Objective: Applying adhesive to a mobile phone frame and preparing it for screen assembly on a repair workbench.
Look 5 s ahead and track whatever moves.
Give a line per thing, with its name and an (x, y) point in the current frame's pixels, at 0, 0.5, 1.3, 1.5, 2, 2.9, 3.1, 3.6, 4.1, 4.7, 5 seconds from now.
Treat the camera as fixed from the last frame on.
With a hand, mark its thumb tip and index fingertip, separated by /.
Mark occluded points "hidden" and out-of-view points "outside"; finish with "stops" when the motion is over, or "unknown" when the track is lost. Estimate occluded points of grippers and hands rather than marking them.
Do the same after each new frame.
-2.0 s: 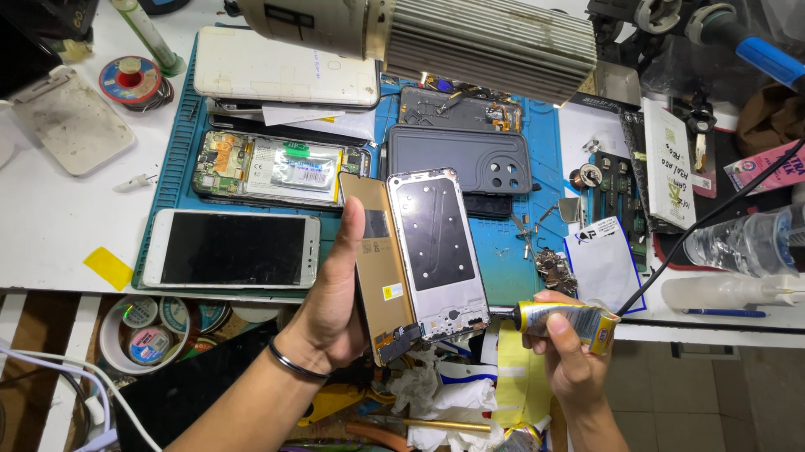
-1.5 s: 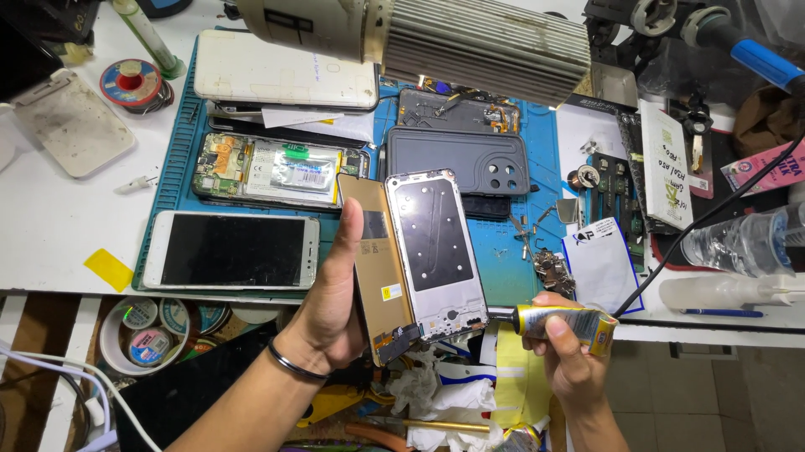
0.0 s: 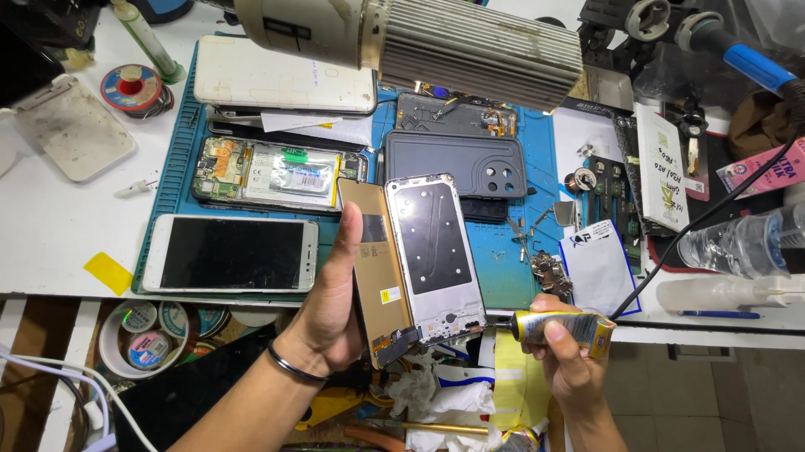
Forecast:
opened phone with gold-backed screen attached: (413, 266) (412, 266) (418, 270) (418, 271) (420, 273) (422, 275) (421, 275) (422, 275) (424, 277) (427, 281) (429, 285)
left hand: (346, 214)/(419, 225) (344, 214)/(418, 224) (351, 219)/(425, 234) (353, 220)/(426, 235) (355, 221)/(428, 238) (358, 224)/(426, 246) (358, 224)/(428, 247) (357, 225)/(424, 246) (359, 227)/(431, 249) (365, 229)/(441, 245) (368, 231)/(437, 246)

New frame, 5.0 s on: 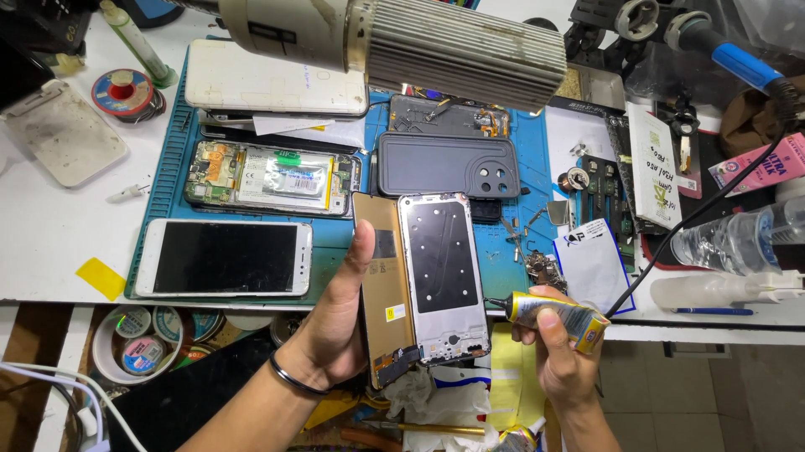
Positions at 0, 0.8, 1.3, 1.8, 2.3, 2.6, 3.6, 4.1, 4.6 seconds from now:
opened phone with gold-backed screen attached: (421, 285) (425, 288) (427, 290) (426, 288) (424, 286) (426, 287) (433, 296) (433, 295) (425, 226)
yellow adhesive tube with black nozzle: (555, 316) (556, 314) (558, 313) (558, 316) (559, 321) (558, 317) (562, 312) (579, 305) (584, 306)
left hand: (359, 231)/(429, 246) (364, 236)/(435, 252) (368, 238)/(443, 254) (366, 236)/(438, 255) (363, 234)/(435, 249) (366, 235)/(434, 250) (376, 244)/(444, 259) (376, 240)/(451, 260) (357, 170)/(428, 165)
right hand: (544, 315)/(533, 295) (546, 312)/(536, 291) (545, 310)/(537, 288) (547, 316)/(537, 295) (549, 319)/(536, 301) (548, 317)/(536, 296) (551, 310)/(542, 288) (570, 306)/(563, 277) (578, 304)/(573, 275)

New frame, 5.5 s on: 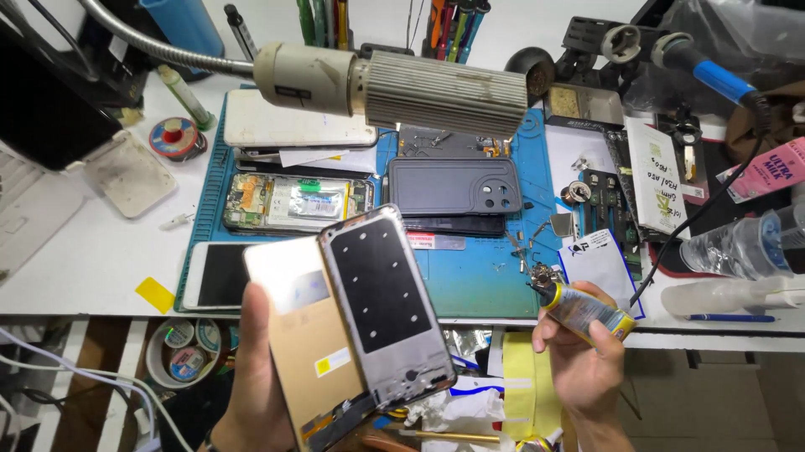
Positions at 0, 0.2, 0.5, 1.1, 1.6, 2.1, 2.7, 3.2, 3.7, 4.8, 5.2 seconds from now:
opened phone with gold-backed screen attached: (356, 324) (318, 358) (306, 370) (306, 374) (321, 383) (345, 303) (383, 206) (419, 207) (422, 208) (410, 244) (446, 255)
yellow adhesive tube with black nozzle: (586, 313) (581, 316) (538, 336) (467, 308) (464, 304) (485, 306) stops
left hand: (251, 288)/(361, 266) (201, 338)/(310, 297) (183, 362)/(293, 316) (182, 366)/(280, 320) (214, 367)/(323, 325) (242, 292)/(358, 250) (302, 219)/(394, 152) (330, 209)/(423, 155) (340, 210)/(433, 159) (314, 221)/(432, 203) (317, 221)/(449, 216)
right hand: (594, 325)/(574, 289) (576, 325)/(563, 308) (547, 343)/(520, 329) (470, 312)/(481, 300) (469, 303)/(494, 288) (494, 301)/(545, 239) (515, 285)/(557, 237) (524, 291)/(558, 240) (527, 305)/(559, 241) (532, 288)/(571, 245) (533, 303)/(570, 245)

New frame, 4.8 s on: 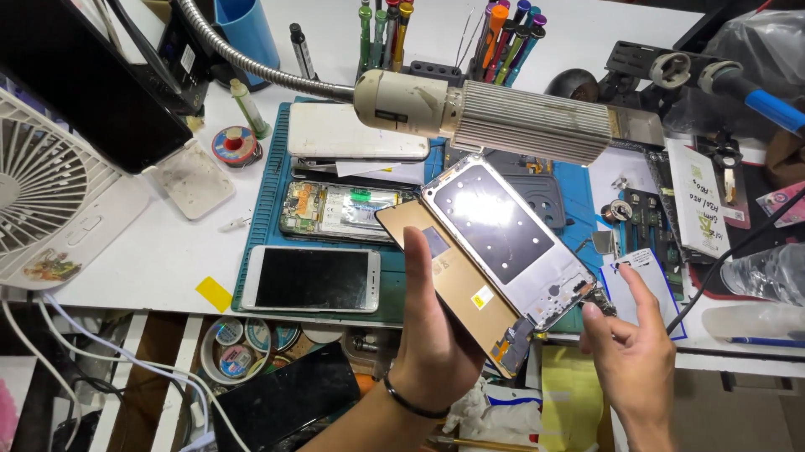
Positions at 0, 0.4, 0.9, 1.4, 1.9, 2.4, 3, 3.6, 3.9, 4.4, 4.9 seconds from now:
opened phone with gold-backed screen attached: (488, 261) (509, 271) (519, 283) (533, 299) (488, 330) (472, 397) (487, 397) (482, 377) (490, 376) (497, 372) (503, 371)
left hand: (403, 236)/(505, 222) (407, 236)/(520, 236) (410, 238)/(525, 244) (417, 241)/(531, 252) (381, 285)/(485, 275) (393, 338)/(478, 367) (417, 325)/(485, 350) (438, 318)/(492, 344) (454, 310)/(497, 346) (456, 307)/(492, 320) (450, 306)/(495, 323)
right hand: (590, 307)/(626, 267) (589, 322)/(625, 267) (580, 330)/(627, 267) (600, 338)/(630, 270) (585, 325)/(598, 282) (573, 379)/(529, 412) (601, 383)/(512, 363) (588, 373)/(495, 350) (598, 376)/(502, 350) (605, 377)/(510, 348) (612, 376)/(518, 342)

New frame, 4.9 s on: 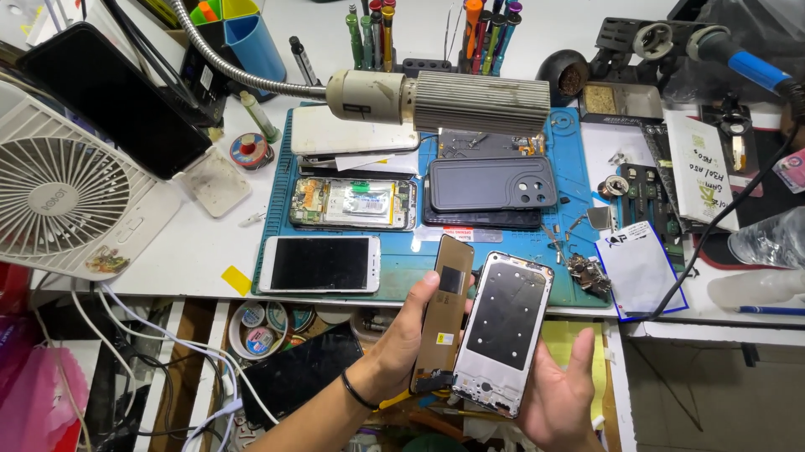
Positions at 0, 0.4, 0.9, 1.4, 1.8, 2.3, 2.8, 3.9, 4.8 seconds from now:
opened phone with gold-backed screen attached: (485, 329) (492, 328) (495, 326) (500, 325) (502, 325) (505, 325) (512, 323) (527, 320) (534, 303)
left hand: (431, 270)/(478, 287) (438, 272)/(483, 315) (429, 271)/(491, 301) (443, 287)/(487, 300) (445, 289)/(486, 301) (454, 292)/(478, 266) (467, 299)/(468, 256) (500, 318)/(484, 254) (537, 339)/(510, 243)
right hand: (592, 332)/(500, 304) (598, 336)/(500, 303) (604, 337)/(504, 300) (605, 335)/(510, 299) (604, 336)/(513, 298) (608, 337)/(511, 300) (611, 335)/(509, 295) (614, 344)/(525, 286) (598, 338)/(530, 273)

